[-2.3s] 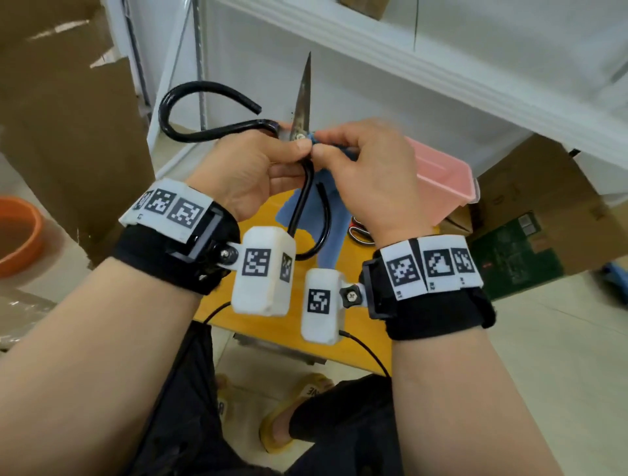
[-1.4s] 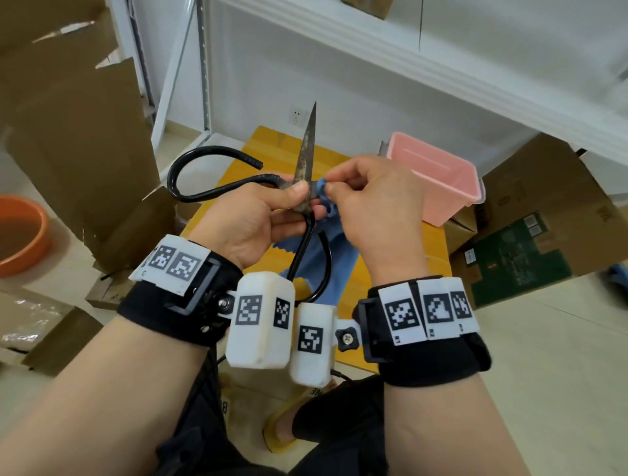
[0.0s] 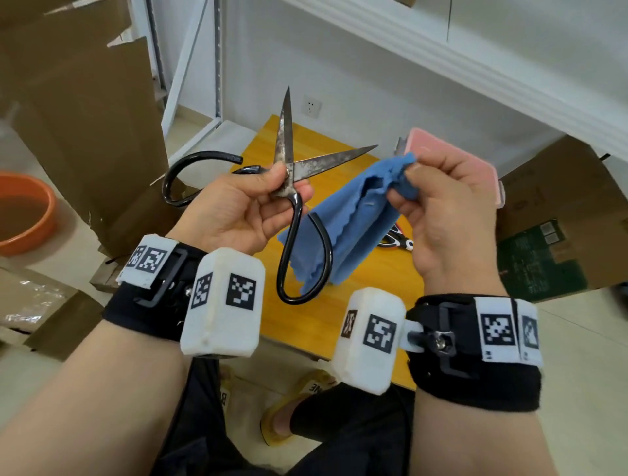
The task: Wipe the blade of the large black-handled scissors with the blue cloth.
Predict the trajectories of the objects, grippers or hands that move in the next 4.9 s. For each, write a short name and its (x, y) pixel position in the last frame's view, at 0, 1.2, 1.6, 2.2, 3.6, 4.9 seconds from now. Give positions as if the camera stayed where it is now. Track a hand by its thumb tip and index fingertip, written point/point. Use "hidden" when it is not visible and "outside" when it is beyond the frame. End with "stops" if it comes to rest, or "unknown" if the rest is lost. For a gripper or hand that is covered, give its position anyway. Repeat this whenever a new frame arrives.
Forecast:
large black-handled scissors: (286, 177) (310, 187) (310, 187) (286, 190) (306, 185) (314, 192)
blue cloth: (345, 218) (322, 239) (327, 237) (360, 219) (353, 181) (356, 212)
left hand: (286, 166)/(299, 168) (310, 180)/(326, 180) (310, 179)/(320, 180) (285, 182)/(297, 185) (306, 177)/(321, 182) (317, 188)/(319, 187)
right hand: (405, 172)/(408, 162) (329, 183)/(377, 180) (349, 176)/(397, 174) (425, 174)/(453, 182) (333, 188)/(337, 181) (364, 186)/(368, 186)

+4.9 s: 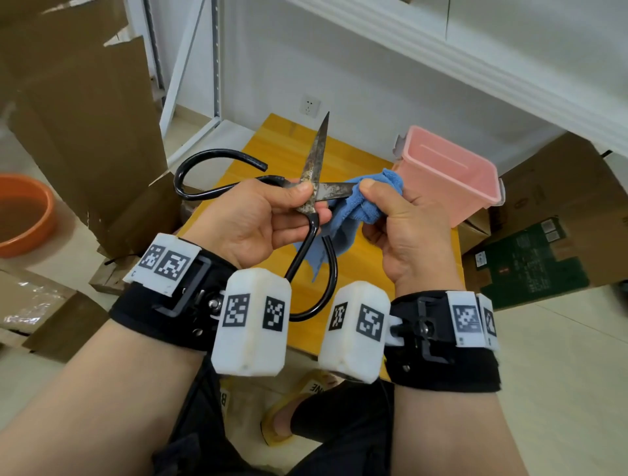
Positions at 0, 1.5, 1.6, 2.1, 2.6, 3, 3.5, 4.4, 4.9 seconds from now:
large black-handled scissors: (310, 190) (305, 187) (305, 186) (297, 178) (300, 186) (296, 193) (279, 182) (312, 189) (311, 192)
blue cloth: (353, 211) (355, 215) (358, 215) (364, 190) (339, 195) (357, 212) (389, 203) (342, 207) (355, 208)
left hand: (313, 187)/(315, 185) (310, 183)/(302, 177) (307, 182)/(302, 178) (302, 177)/(303, 172) (303, 191)/(305, 179) (299, 197)/(295, 181) (281, 182)/(289, 174) (312, 191)/(318, 180) (310, 192)/(311, 181)
right hand: (361, 185)/(365, 185) (363, 176)/(375, 175) (374, 171)/(388, 174) (363, 154)/(377, 158) (334, 178)/(343, 170) (372, 177)/(377, 174) (408, 177)/(416, 178) (338, 186)/(367, 179) (365, 182)/(388, 179)

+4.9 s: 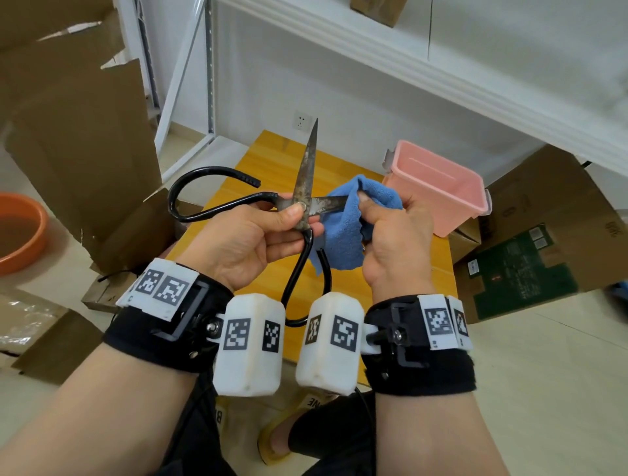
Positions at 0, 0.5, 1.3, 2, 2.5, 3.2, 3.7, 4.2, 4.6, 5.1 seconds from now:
large black-handled scissors: (302, 206) (266, 187) (292, 209) (281, 200) (301, 190) (333, 209) (311, 203) (292, 201) (296, 215) (285, 228)
blue cloth: (346, 221) (371, 219) (338, 228) (325, 231) (315, 218) (351, 231) (333, 225) (391, 216) (322, 254) (305, 285)
left hand: (301, 206)/(302, 196) (266, 186)/(278, 181) (290, 210)/(292, 200) (278, 207)/(275, 189) (296, 194)/(302, 187) (299, 191)/(282, 202) (316, 201)/(320, 207) (297, 193)/(293, 205) (310, 209)/(300, 224) (300, 224)/(288, 241)
right hand: (355, 196)/(377, 192) (380, 195)/(383, 179) (346, 208)/(367, 196) (345, 205)/(347, 198) (336, 187)/(326, 187) (370, 208)/(373, 201) (349, 210)/(348, 202) (410, 181)/(425, 187) (320, 217)/(330, 212) (296, 246)/(301, 245)

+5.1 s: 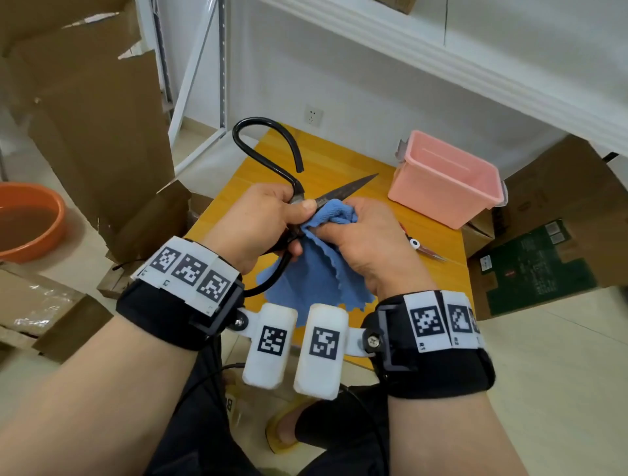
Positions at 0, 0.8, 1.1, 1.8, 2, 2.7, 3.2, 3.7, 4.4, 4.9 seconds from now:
large black-handled scissors: (300, 207) (295, 221) (297, 227) (284, 239) (281, 244) (279, 248) (284, 253) (278, 252) (277, 245) (257, 242)
blue cloth: (319, 265) (318, 281) (316, 294) (302, 303) (299, 305) (306, 317) (302, 319) (312, 325) (304, 327) (320, 326)
left hand: (315, 204)/(303, 219) (309, 216)/(294, 234) (313, 221)/(295, 239) (296, 231)/(278, 252) (297, 235)/(272, 256) (287, 241)/(279, 254) (291, 247)/(278, 246) (284, 241)/(272, 250) (279, 239)/(263, 232) (262, 229)/(259, 245)
right hand: (310, 226)/(315, 225) (318, 247)/(322, 244) (309, 254)/(318, 260) (303, 274)/(308, 275) (292, 264)/(298, 268) (314, 292)/(316, 294) (306, 288)/(307, 287) (321, 299)/(310, 297) (309, 293)/(300, 290) (331, 281)/(326, 285)

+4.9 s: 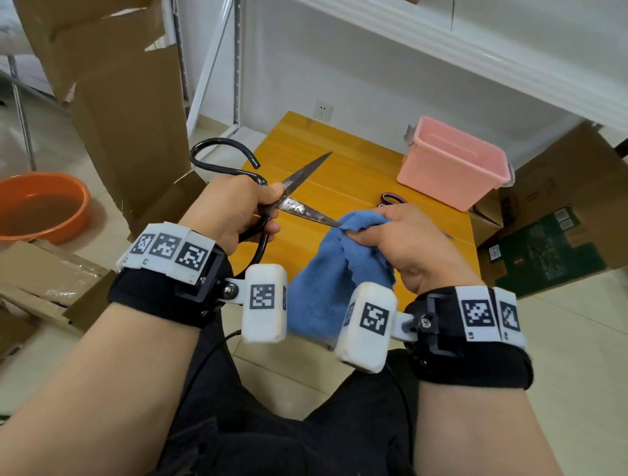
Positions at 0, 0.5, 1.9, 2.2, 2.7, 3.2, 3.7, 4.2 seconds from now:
large black-handled scissors: (278, 198) (285, 204) (299, 212) (294, 203) (288, 204) (282, 204) (254, 195) (287, 210)
blue cloth: (336, 272) (344, 251) (314, 266) (310, 263) (310, 269) (322, 273) (341, 255) (300, 262)
left hand: (283, 186)/(280, 201) (292, 192)/(288, 209) (307, 202)/(294, 210) (304, 192)/(286, 205) (296, 194)/(285, 200) (287, 191)/(281, 205) (259, 184)/(255, 196) (295, 198)/(281, 212)
right hand: (346, 233)/(341, 233) (364, 212)/(363, 209) (309, 229)/(324, 243) (312, 222)/(326, 241) (307, 223)/(326, 243) (321, 227)/(337, 247) (357, 213)/(369, 236) (300, 222)/(319, 246)

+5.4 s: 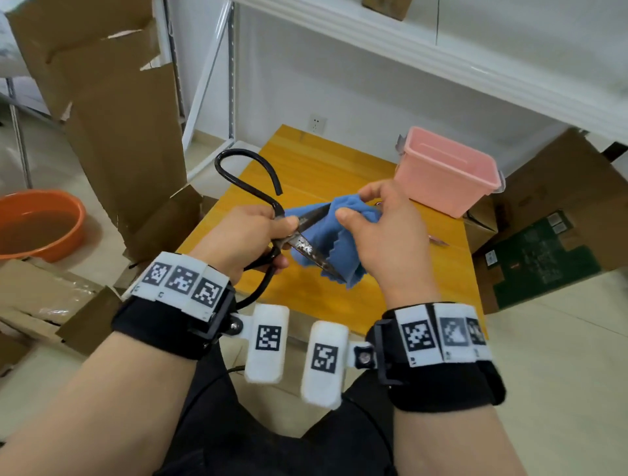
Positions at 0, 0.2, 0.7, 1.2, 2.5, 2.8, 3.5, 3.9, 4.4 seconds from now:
large black-handled scissors: (290, 235) (305, 240) (306, 243) (308, 239) (322, 238) (320, 242) (311, 244) (352, 222) (343, 204)
blue cloth: (333, 237) (332, 265) (338, 278) (342, 272) (335, 264) (353, 251) (326, 285) (339, 266) (340, 256)
left hand: (296, 219)/(291, 232) (308, 228)/(308, 243) (301, 250)/(308, 253) (302, 248)/(308, 249) (315, 245)/(320, 250) (314, 247)/(318, 252) (306, 248)/(303, 251) (329, 204)/(313, 225) (343, 207)/(343, 217)
right hand: (341, 206)/(356, 198) (323, 217)/(334, 212) (324, 231)/(325, 228) (325, 228)/(329, 225) (340, 231)/(365, 231) (367, 226)/(394, 229) (315, 258)/(333, 248) (355, 240)/(381, 239) (342, 222)/(368, 222)

